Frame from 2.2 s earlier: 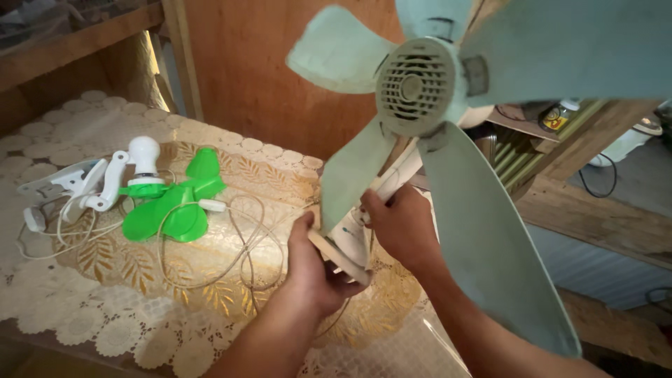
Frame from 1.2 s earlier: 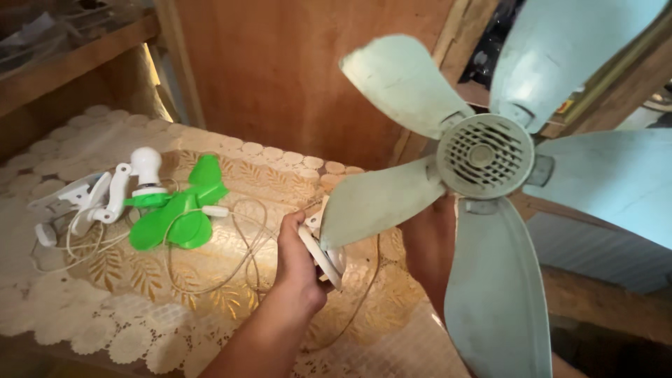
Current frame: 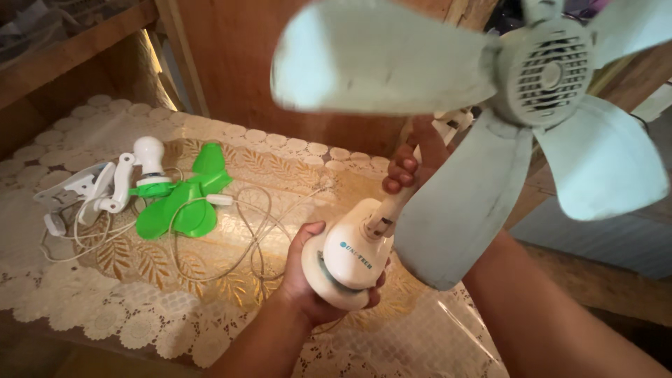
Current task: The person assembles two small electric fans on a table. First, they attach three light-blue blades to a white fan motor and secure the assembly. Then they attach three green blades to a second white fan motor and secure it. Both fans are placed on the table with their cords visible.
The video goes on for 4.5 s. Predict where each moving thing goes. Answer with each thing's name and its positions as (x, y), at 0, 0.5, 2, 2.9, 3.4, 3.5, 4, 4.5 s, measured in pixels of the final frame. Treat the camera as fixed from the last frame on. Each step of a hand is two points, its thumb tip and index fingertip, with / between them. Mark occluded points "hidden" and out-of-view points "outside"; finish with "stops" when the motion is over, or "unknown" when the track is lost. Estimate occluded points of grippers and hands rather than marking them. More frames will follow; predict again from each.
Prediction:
fan with light-blue blades: (509, 110) (511, 122) (398, 201) hidden hidden hidden hidden (408, 196)
beige power cord with switch: (250, 242) (250, 242) (250, 242) (292, 245) (306, 262) (300, 266) (302, 258) (304, 267)
left hand: (321, 223)/(376, 233) (338, 216)/(383, 218) (348, 239)/(337, 228) (402, 323)/(417, 314) (405, 363)/(411, 346) (373, 347)/(378, 341) (288, 283)/(301, 260) (277, 287)/(279, 284)

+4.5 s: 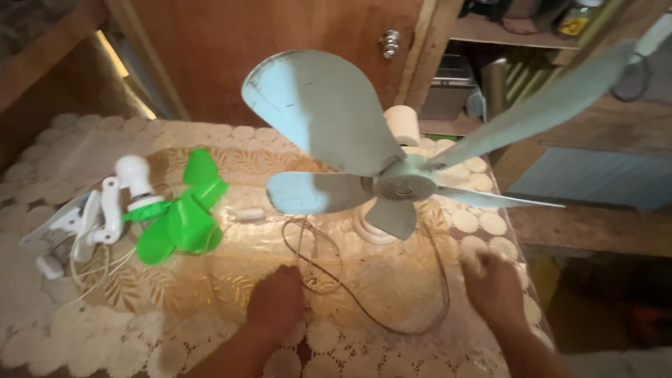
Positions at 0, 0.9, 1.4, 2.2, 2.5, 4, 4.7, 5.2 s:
beige power cord with switch: (315, 268) (471, 292) (456, 293) (476, 276) (463, 280) (462, 245) stops
left hand: (293, 288)/(293, 285) (440, 276)/(433, 264) (405, 312)/(401, 306) (434, 281)/(428, 271) (412, 298)/(409, 276) (362, 218)/(359, 202) (367, 191)/(364, 183) (375, 186)/(370, 178)
right hand: (461, 256)/(478, 250) (521, 268)/(510, 260) (498, 281)/(497, 262) (484, 279)/(473, 277) (485, 312)/(474, 307) (411, 214)/(413, 209) (402, 232)/(396, 219) (395, 229)/(395, 211)

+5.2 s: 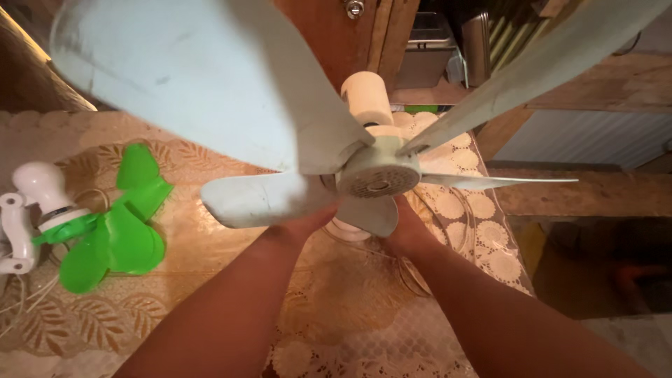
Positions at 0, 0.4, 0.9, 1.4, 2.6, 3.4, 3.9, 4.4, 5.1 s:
fan with light-blue blades: (375, 170) (370, 152) (368, 151) hidden hidden hidden hidden hidden hidden
white clip fan with green hub: (32, 223) (32, 223) (32, 223) (32, 223) (32, 223) outside outside outside outside
white power cord with switch: hidden hidden (13, 300) (13, 300) (13, 300) (13, 300) (13, 300) (13, 300) outside
left hand: (338, 170)/(333, 160) (344, 170)/(338, 158) (339, 181)/(332, 171) (303, 271)/(278, 246) outside outside outside outside outside
right hand: (365, 218)/(365, 196) (370, 230)/(366, 204) (377, 234)/(384, 228) (415, 284)/(441, 250) (70, 261)/(68, 194) outside outside outside outside

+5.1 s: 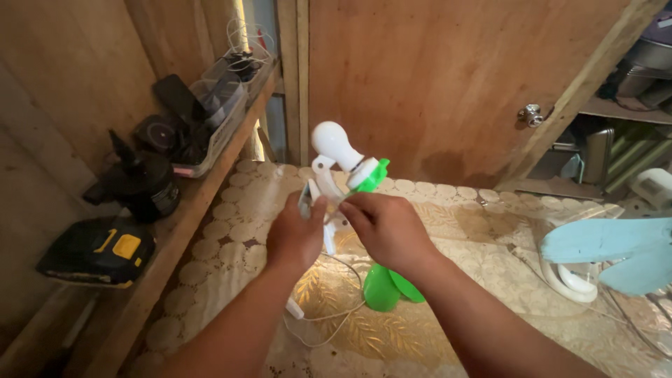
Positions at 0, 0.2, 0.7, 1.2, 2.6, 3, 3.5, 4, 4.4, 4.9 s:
white clip fan with green hub: (334, 181) (321, 182) (346, 169) (367, 164) (351, 251) (312, 181) (338, 223) (338, 222) (344, 220) (361, 196)
white power cord with switch: (331, 305) (330, 306) (333, 313) (333, 313) (332, 325) (360, 312) (349, 347) stops
left hand: (322, 200)/(306, 197) (316, 200)/(298, 192) (341, 191)/(334, 187) (344, 177)/(339, 190) (317, 231)/(304, 217) (275, 189)/(286, 200) (328, 212)/(339, 230) (336, 219)/(349, 242) (315, 206)/(335, 233) (248, 227)/(293, 221)
right hand: (344, 215)/(345, 214) (351, 232)/(347, 242) (353, 183)/(354, 190) (359, 172)/(358, 190) (406, 223)/(425, 217) (410, 245)/(422, 262) (369, 242)/(330, 190) (368, 178)/(351, 162) (376, 161)/(365, 151) (424, 158)/(407, 161)

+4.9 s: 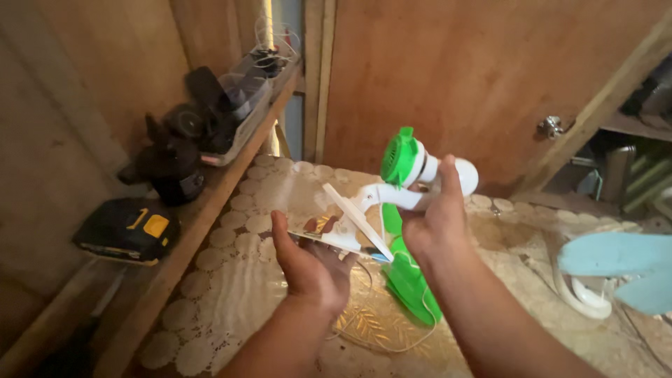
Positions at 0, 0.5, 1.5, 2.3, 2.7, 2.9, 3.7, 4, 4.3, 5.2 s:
white clip fan with green hub: (383, 196) (393, 193) (403, 216) (385, 216) (383, 222) (391, 214) (341, 184) (323, 181) (312, 187) (330, 228)
white power cord with switch: (386, 331) (386, 331) (386, 331) (386, 331) (386, 331) (386, 331) (386, 331) (386, 331) (358, 299) (484, 257)
left hand: (275, 219)/(315, 216) (338, 204)/(384, 218) (375, 254)/(381, 254) (404, 218)/(379, 159) (415, 178)/(380, 170) (417, 166)/(388, 146) (349, 226)/(351, 204) (323, 225)/(328, 206) (318, 222)/(321, 206) (345, 247)/(330, 243)
right hand: (450, 163)/(431, 165) (455, 135)/(426, 135) (470, 126)/(421, 137) (422, 168)/(370, 175) (390, 192)/(368, 222) (408, 171)/(377, 203) (411, 206)/(401, 187) (374, 307)/(388, 277) (362, 342)/(358, 325) (607, 244)/(601, 268)

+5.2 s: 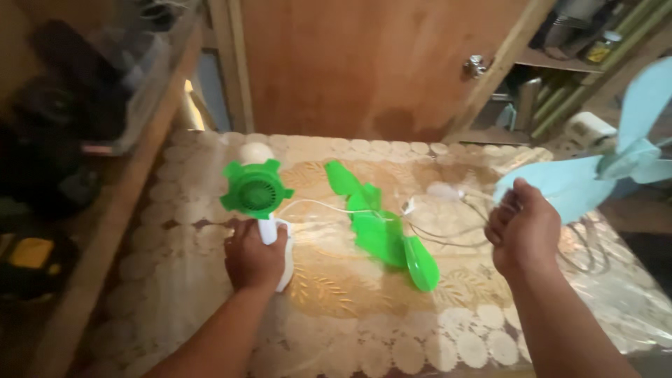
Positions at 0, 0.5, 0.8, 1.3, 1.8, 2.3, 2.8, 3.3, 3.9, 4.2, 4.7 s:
white clip fan with green hub: (262, 210) (262, 224) (256, 224) (267, 217) (280, 213) (276, 210) (283, 214) (295, 209) stops
green fan blade: (421, 264) (421, 264) (421, 264) (421, 264) (421, 264) (411, 220) (356, 219) (359, 211) (349, 212) (347, 206) (335, 205)
white power cord with switch: (420, 215) (419, 232) (435, 233) (371, 255) stops
left hand: (282, 227)/(266, 226) (305, 230)/(279, 221) (293, 232)/(264, 233) (286, 226)/(280, 224) (299, 223)/(290, 220) (298, 221)/(289, 213) (288, 228)/(281, 231) (305, 218)/(297, 193) (295, 205)/(288, 181) (296, 200)/(294, 178) (294, 200)/(290, 183)
right hand: (521, 182)/(517, 205) (424, 253)/(428, 254) (378, 244)/(375, 238) (288, 316)/(291, 265) (380, 248)/(376, 239) (422, 234)/(425, 234) (368, 198)/(343, 217) (368, 230)/(352, 213) (363, 225)/(350, 209) (359, 218)/(350, 208) (344, 220)/(334, 208)

